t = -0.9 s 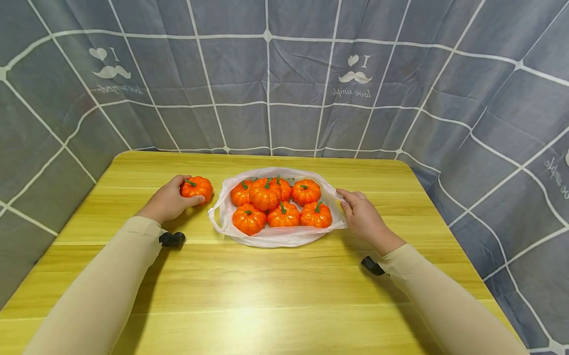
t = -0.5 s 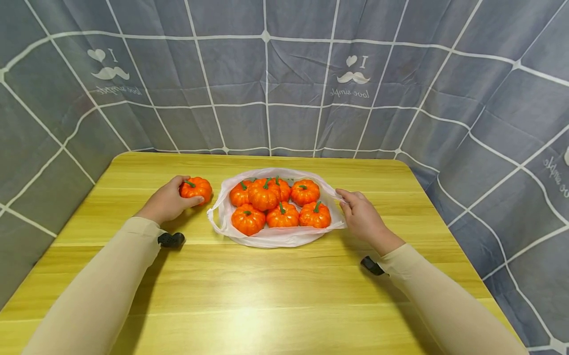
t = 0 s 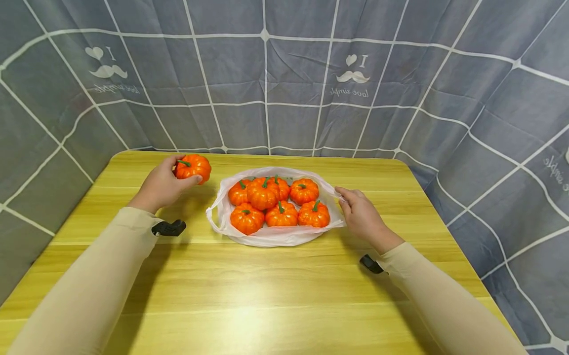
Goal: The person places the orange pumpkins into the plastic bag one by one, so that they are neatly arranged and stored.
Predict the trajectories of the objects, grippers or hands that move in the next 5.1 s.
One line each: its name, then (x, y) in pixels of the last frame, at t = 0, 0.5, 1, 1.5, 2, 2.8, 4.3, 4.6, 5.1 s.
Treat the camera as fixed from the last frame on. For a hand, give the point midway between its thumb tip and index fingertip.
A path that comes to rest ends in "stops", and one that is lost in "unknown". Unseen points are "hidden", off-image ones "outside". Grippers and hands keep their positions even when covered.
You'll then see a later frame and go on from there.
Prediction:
small orange pumpkin: (193, 169) (244, 162) (292, 181) (305, 193) stops
left hand: (190, 165) (242, 159) (291, 177) (303, 191) (301, 193) (300, 193) (297, 186) stops

